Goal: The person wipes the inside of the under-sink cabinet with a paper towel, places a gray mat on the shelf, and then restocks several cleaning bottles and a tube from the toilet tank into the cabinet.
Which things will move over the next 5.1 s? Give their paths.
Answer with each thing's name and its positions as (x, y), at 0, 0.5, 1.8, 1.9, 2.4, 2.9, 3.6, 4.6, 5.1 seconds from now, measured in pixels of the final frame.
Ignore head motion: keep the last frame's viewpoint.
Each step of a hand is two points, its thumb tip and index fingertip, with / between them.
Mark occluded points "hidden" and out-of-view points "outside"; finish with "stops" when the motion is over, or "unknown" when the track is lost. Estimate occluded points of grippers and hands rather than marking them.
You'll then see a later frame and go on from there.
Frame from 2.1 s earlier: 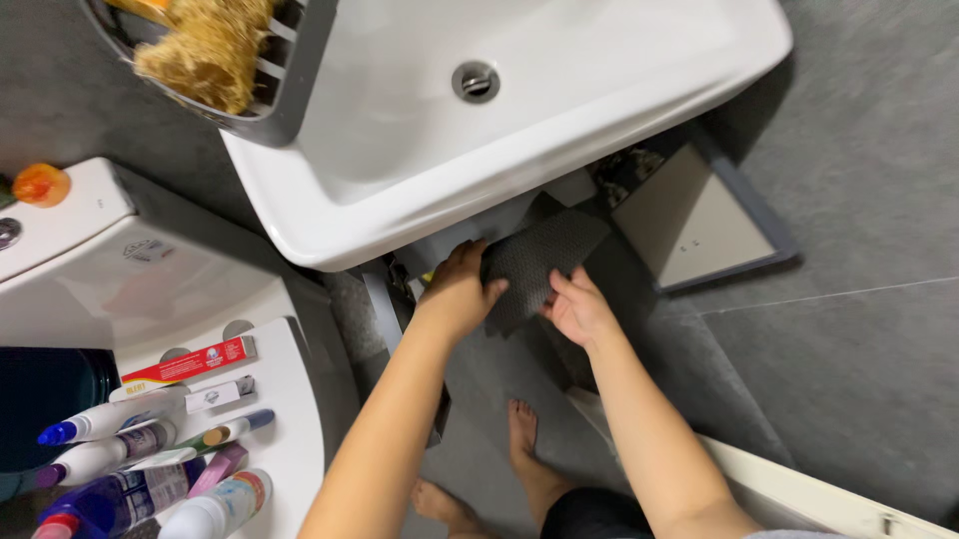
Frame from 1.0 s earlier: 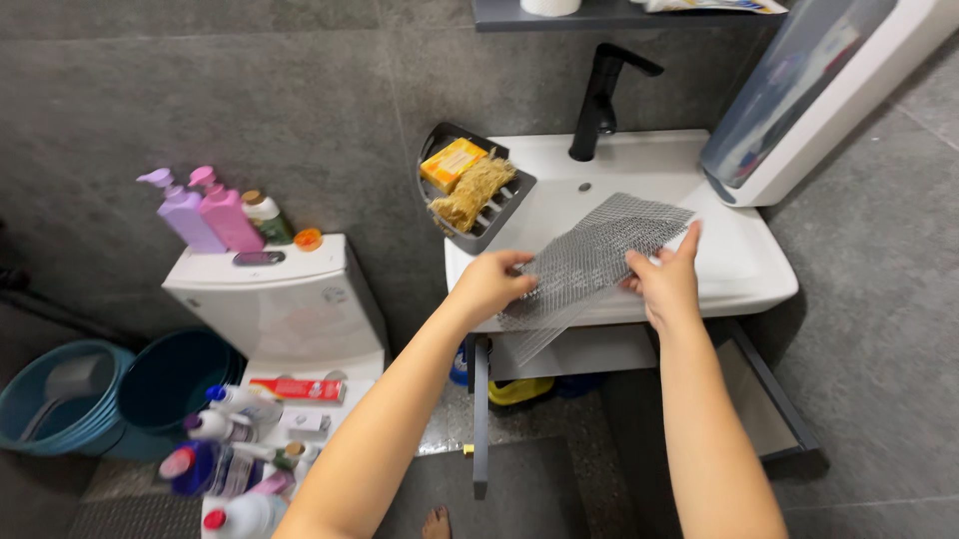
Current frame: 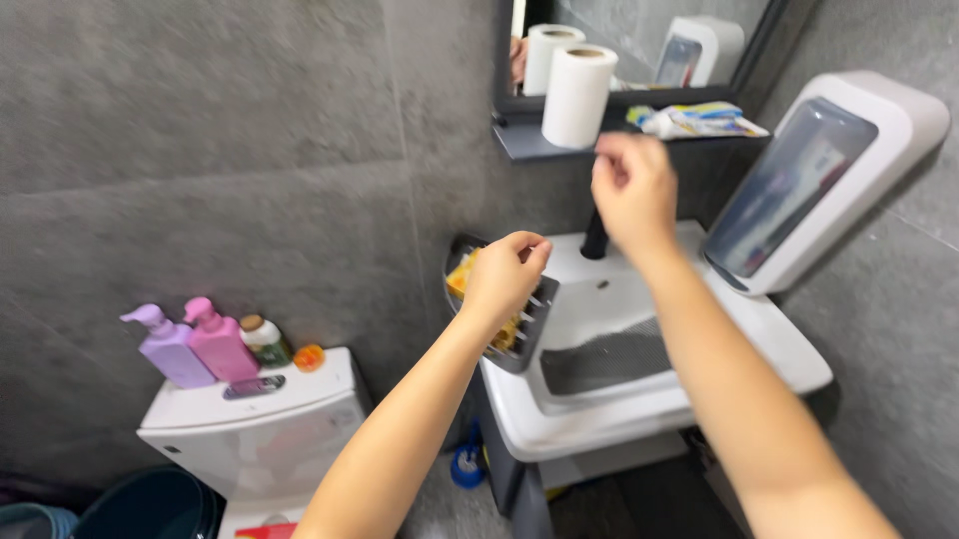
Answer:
white toilet paper roll: (577, 97) (550, 72) (398, 369) (409, 371) (403, 363) (424, 372) (472, 204) (604, 126) hidden
white paper towel piece: hidden hidden hidden hidden hidden (450, 298) (527, 337) (653, 376) (658, 451)
left hand: (548, 248)/(544, 248) (454, 239)/(468, 237) (348, 339)/(357, 312) (369, 364)/(367, 325) (352, 336)/(356, 318) (381, 359)/(381, 321) (461, 212)/(419, 166) (702, 286)/(713, 251) (646, 461)/(633, 429)
right hand: (601, 164)/(607, 148) (541, 97)/(559, 71) (423, 367)/(410, 353) (438, 318)/(426, 301) (419, 407)/(417, 394) (468, 299)/(461, 279) (538, 349)/(531, 336) (695, 372)/(686, 353) (684, 424)/(667, 401)

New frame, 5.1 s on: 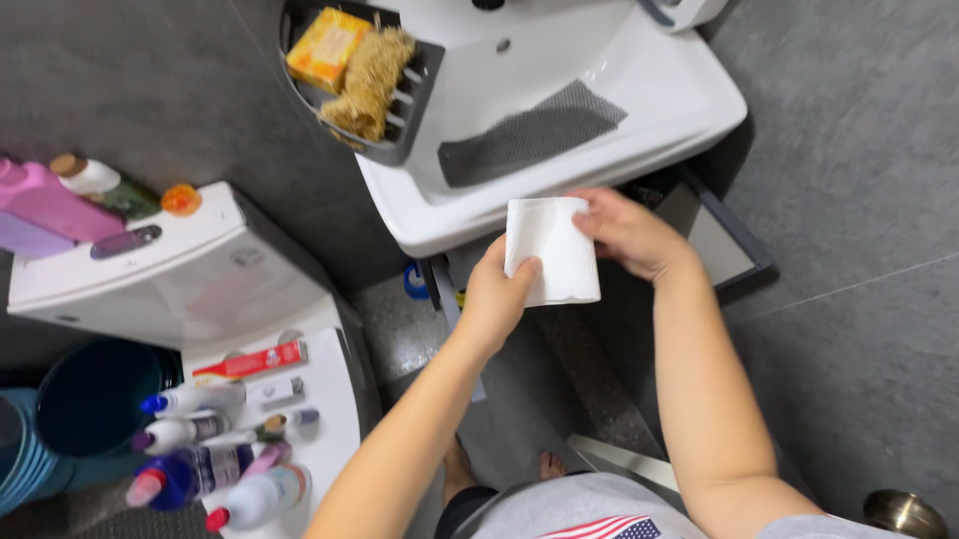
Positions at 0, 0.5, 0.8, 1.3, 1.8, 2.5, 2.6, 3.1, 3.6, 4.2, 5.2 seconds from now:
white paper towel piece: (551, 250) (569, 270) (582, 202) (482, 243) (564, 158) (540, 193) (511, 227) (492, 226) (460, 254) (466, 270) (459, 216)
left hand: (535, 262)/(526, 232) (532, 301)/(509, 289) (527, 314)/(511, 303) (515, 300)/(505, 288) (517, 287)/(500, 269) (511, 293)/(503, 274) (509, 297)/(501, 275) (507, 304)/(491, 284) (497, 310)/(478, 295) (499, 319)/(489, 299) (488, 309)/(476, 288)
right hand: (576, 216)/(566, 196) (585, 274)/(589, 259) (580, 219)/(588, 216) (491, 267)/(480, 248) (547, 169)/(546, 152) (524, 214)/(521, 195) (520, 247)/(506, 228) (496, 246)/(484, 227) (467, 273)/(449, 258) (473, 287)/(447, 277) (442, 217)/(441, 202)

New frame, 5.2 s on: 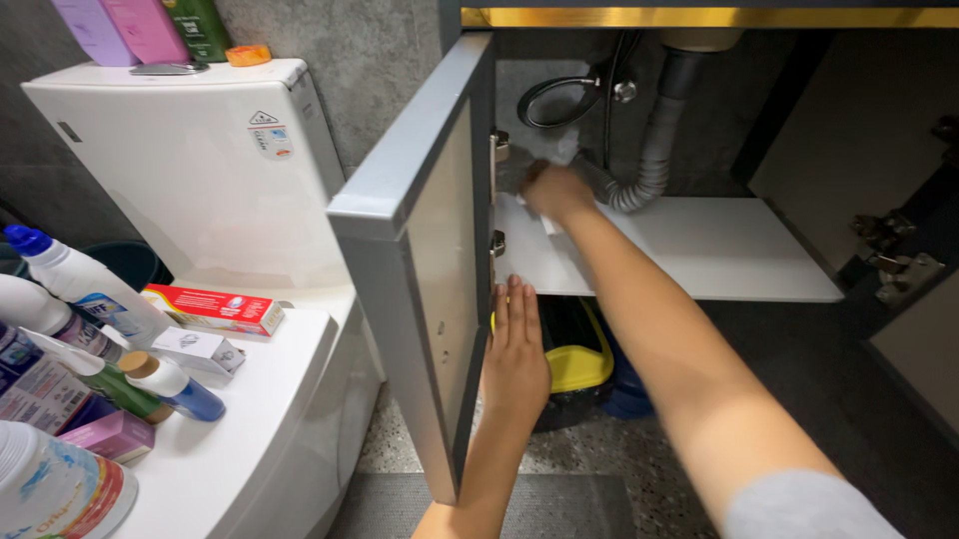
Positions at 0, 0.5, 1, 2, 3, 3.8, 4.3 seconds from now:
white paper towel piece: (545, 210) (532, 194) (590, 227) (709, 293) (489, 84) hidden hidden
left hand: (529, 342)/(523, 287) (530, 342)/(521, 286) (528, 344)/(521, 286) (613, 367)/(611, 320) (541, 383)/(542, 302) (526, 285)/(493, 214) (519, 286)/(495, 216)
right hand: (522, 195)/(530, 184) (512, 176)/(519, 169) (580, 262)/(570, 246) (736, 278)/(727, 262) (485, 102)/(475, 94) (488, 43)/(468, 57) (490, 73)/(477, 77)

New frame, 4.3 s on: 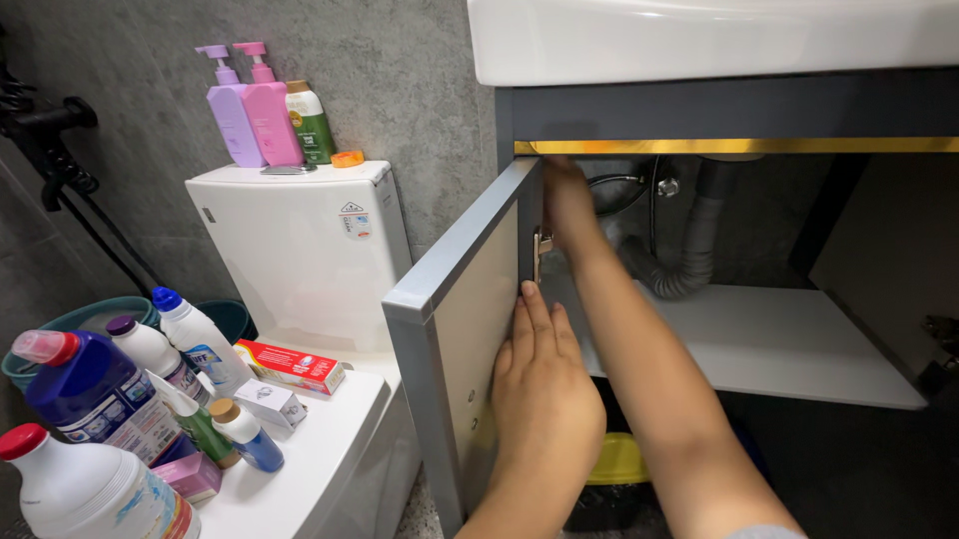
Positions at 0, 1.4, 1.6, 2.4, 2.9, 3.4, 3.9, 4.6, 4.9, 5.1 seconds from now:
white paper towel piece: hidden (516, 268) (500, 447) (505, 470) (525, 229) (373, 306) (431, 222) (425, 466) outside (508, 512)
left hand: (567, 369)/(547, 304) (428, 451)/(356, 354) (432, 436)/(417, 340) (431, 419)/(428, 332) (407, 449)/(414, 348) (420, 440)/(421, 350) (416, 462)/(416, 360) (290, 425)/(428, 345) (433, 444)/(367, 365) (462, 423)/(356, 363)
right hand: (546, 176)/(534, 178) (517, 336)/(508, 278) (505, 487)/(483, 446) (500, 530)/(496, 490) (501, 297)/(496, 266) (482, 369)/(444, 322) (481, 210)/(461, 228) (441, 531)/(419, 518) outside (516, 502)/(513, 460)

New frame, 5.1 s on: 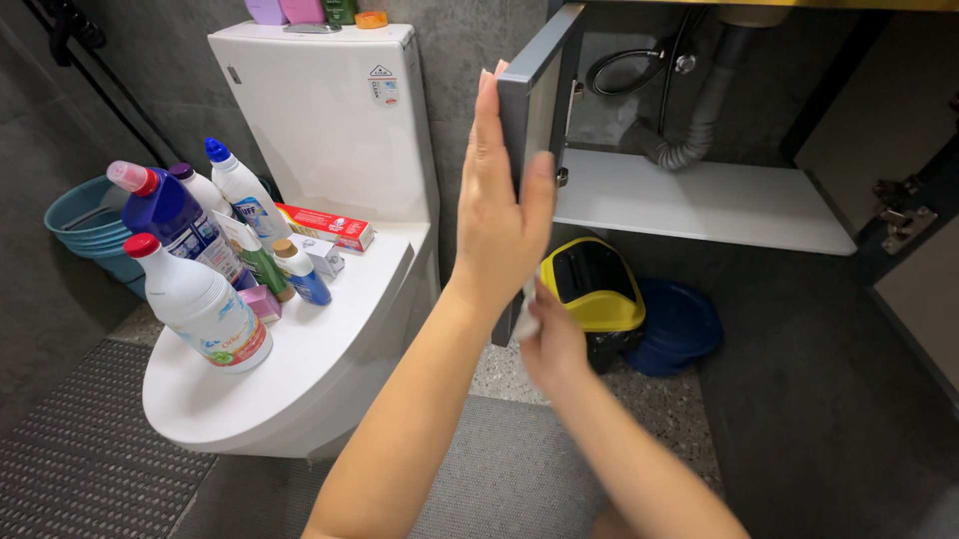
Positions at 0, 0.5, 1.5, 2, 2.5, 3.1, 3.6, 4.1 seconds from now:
white paper towel piece: (527, 314) (552, 258) outside outside outside (839, 80) (807, 160) (852, 101)
left hand: (543, 163)/(486, 96) (539, 164)/(490, 85) (676, 182)/(722, 123) (679, 212)/(712, 165) (678, 211)/(704, 171) (760, 205)/(775, 162) (787, 147)/(803, 138) (733, 197)/(725, 185)
right hand: (535, 305)/(531, 280) (551, 239)/(548, 224) (841, 22)/outside (624, 42)/(604, 11) outside (857, 106)/(880, 55) (852, 155)/(847, 152) (842, 147)/(839, 126)

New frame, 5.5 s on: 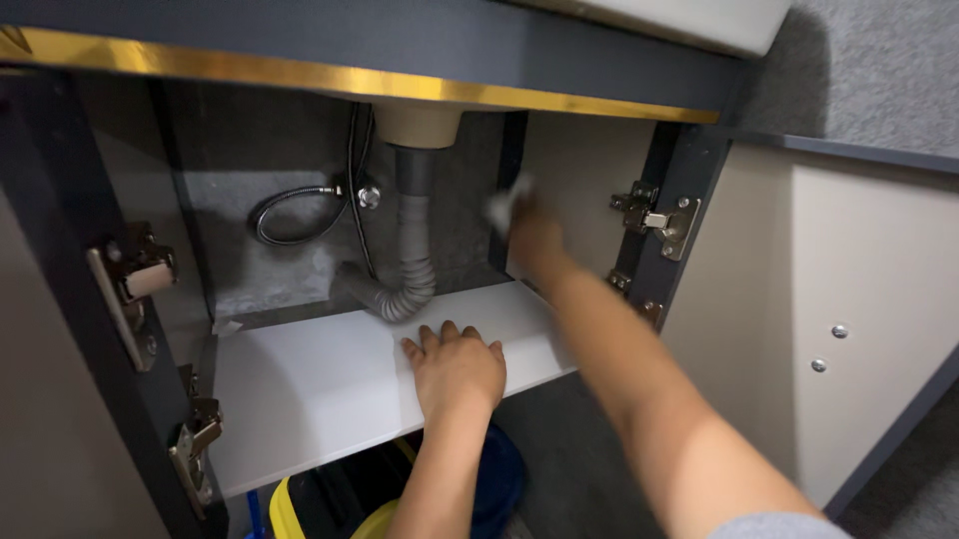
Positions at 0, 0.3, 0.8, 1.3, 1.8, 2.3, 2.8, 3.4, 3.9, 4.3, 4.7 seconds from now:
white paper towel piece: (511, 205) (525, 151) (649, 140) (522, 235) (499, 236) (592, 132) (531, 270) (696, 388) (704, 383) (787, 225) (786, 440)
left hand: (494, 344)/(465, 340) (491, 346)/(462, 342) (495, 345)/(464, 342) (496, 346)/(467, 340) (487, 345)/(456, 342) (491, 343)/(462, 340) (493, 350)/(472, 344) (550, 393)/(536, 393) stops
right hand: (519, 219)/(523, 192) (537, 172)/(540, 162) (586, 168)/(599, 155) (515, 274)/(520, 265) (488, 269)/(493, 244) (548, 156)/(561, 136) (552, 286)/(545, 261) (695, 413)/(680, 375) (688, 399)/(679, 359) (822, 234)/(815, 215) (758, 480)/(798, 425)

